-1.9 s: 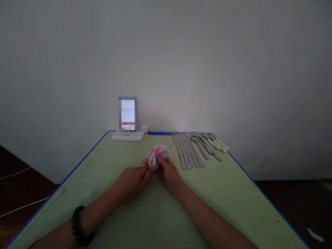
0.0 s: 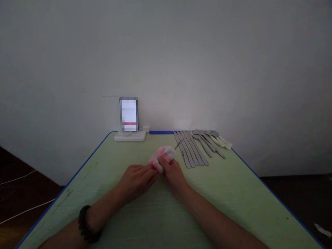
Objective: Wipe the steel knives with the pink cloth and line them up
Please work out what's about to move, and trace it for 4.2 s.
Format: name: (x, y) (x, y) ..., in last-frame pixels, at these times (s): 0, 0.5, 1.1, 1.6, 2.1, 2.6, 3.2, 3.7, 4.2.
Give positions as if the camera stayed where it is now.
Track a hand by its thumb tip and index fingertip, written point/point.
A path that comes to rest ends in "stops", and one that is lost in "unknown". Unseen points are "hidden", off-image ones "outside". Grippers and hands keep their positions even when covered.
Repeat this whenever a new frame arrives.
steel table knife: (162, 160) (167, 155) (165, 156) (165, 156) (163, 156) (167, 155) (167, 153) (167, 157) (169, 156)
left hand: (156, 173)/(153, 177) (156, 174)/(151, 175) (154, 169)/(153, 170) (153, 169)/(156, 168) (153, 169)/(155, 167) (154, 172)/(150, 176) (152, 167)/(151, 169) (152, 167)/(152, 167) (153, 171)/(155, 170)
right hand: (158, 156)/(157, 162) (157, 157)/(157, 164) (161, 155)/(159, 157) (161, 154)/(157, 157) (162, 154)/(159, 155) (156, 157)/(157, 158) (158, 156)/(157, 157) (166, 150)/(163, 155) unknown

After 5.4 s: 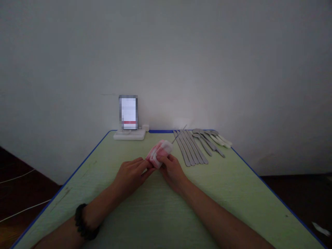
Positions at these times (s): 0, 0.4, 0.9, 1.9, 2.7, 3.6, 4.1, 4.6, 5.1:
pink and white cloth: (159, 152) (160, 153) (169, 148) (180, 140) hidden (189, 138) (178, 144) (172, 142) (173, 143)
steel table knife: (163, 154) (168, 152) (166, 158) (172, 154) (169, 155) (168, 156) (167, 157) (163, 152) (165, 155)
left hand: (153, 167)/(149, 169) (152, 169)/(151, 172) (154, 174)/(149, 179) (155, 172)/(150, 179) (157, 174)/(146, 189) (153, 166)/(149, 184) (154, 167)/(149, 186) (150, 162)/(143, 183) (153, 164)/(147, 185)
right hand: (158, 156)/(158, 155) (159, 155)/(158, 158) (169, 146)/(167, 147) (182, 136)/(174, 139) unknown

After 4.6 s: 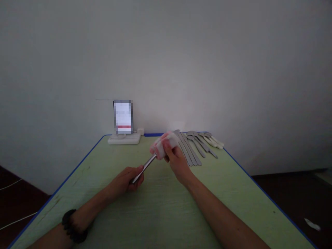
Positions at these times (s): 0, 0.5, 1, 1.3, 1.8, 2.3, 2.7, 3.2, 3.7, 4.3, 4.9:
pink and white cloth: (164, 145) (166, 146) (169, 144) (162, 151) (150, 168) (167, 162) (166, 168) (160, 171) (169, 160) (157, 176) (162, 173)
steel table knife: (156, 155) (158, 158) (166, 152) (163, 147) (149, 162) (148, 154) (148, 158) (150, 161) (148, 152) (150, 165) (146, 160)
left hand: (144, 166)/(137, 187) (146, 168)/(141, 189) (149, 173)/(149, 180) (142, 162)/(140, 171) (134, 154)/(134, 159) (124, 147)/(124, 144) (125, 148)/(124, 147) (132, 149)/(130, 152) (119, 147)/(119, 145) (129, 152)/(131, 149) (123, 149)/(125, 145)
right hand: (166, 141)/(165, 149) (169, 142)/(163, 152) (173, 139)/(167, 146) (162, 149)/(158, 149) (151, 168)/(153, 169) (163, 157)/(163, 167) (162, 162)/(164, 175) (155, 165)/(161, 176) (166, 157)/(169, 164) (154, 172)/(160, 179) (158, 169)/(166, 176)

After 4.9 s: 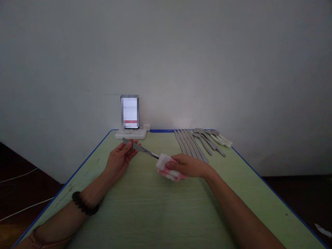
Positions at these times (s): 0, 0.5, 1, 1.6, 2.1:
pink and white cloth: (170, 168) (173, 167) (172, 166) (162, 171) (171, 146)
steel table knife: (154, 155) (151, 153) (151, 152) (168, 170) (172, 153)
left hand: (131, 144)/(133, 140) (129, 141)/(128, 139) (129, 141)/(128, 138) (148, 153)/(145, 152) (155, 159)/(158, 164)
right hand: (166, 164)/(173, 172) (169, 161)/(172, 173) (168, 162)/(173, 171) (159, 165)/(164, 176) (171, 140)/(165, 144)

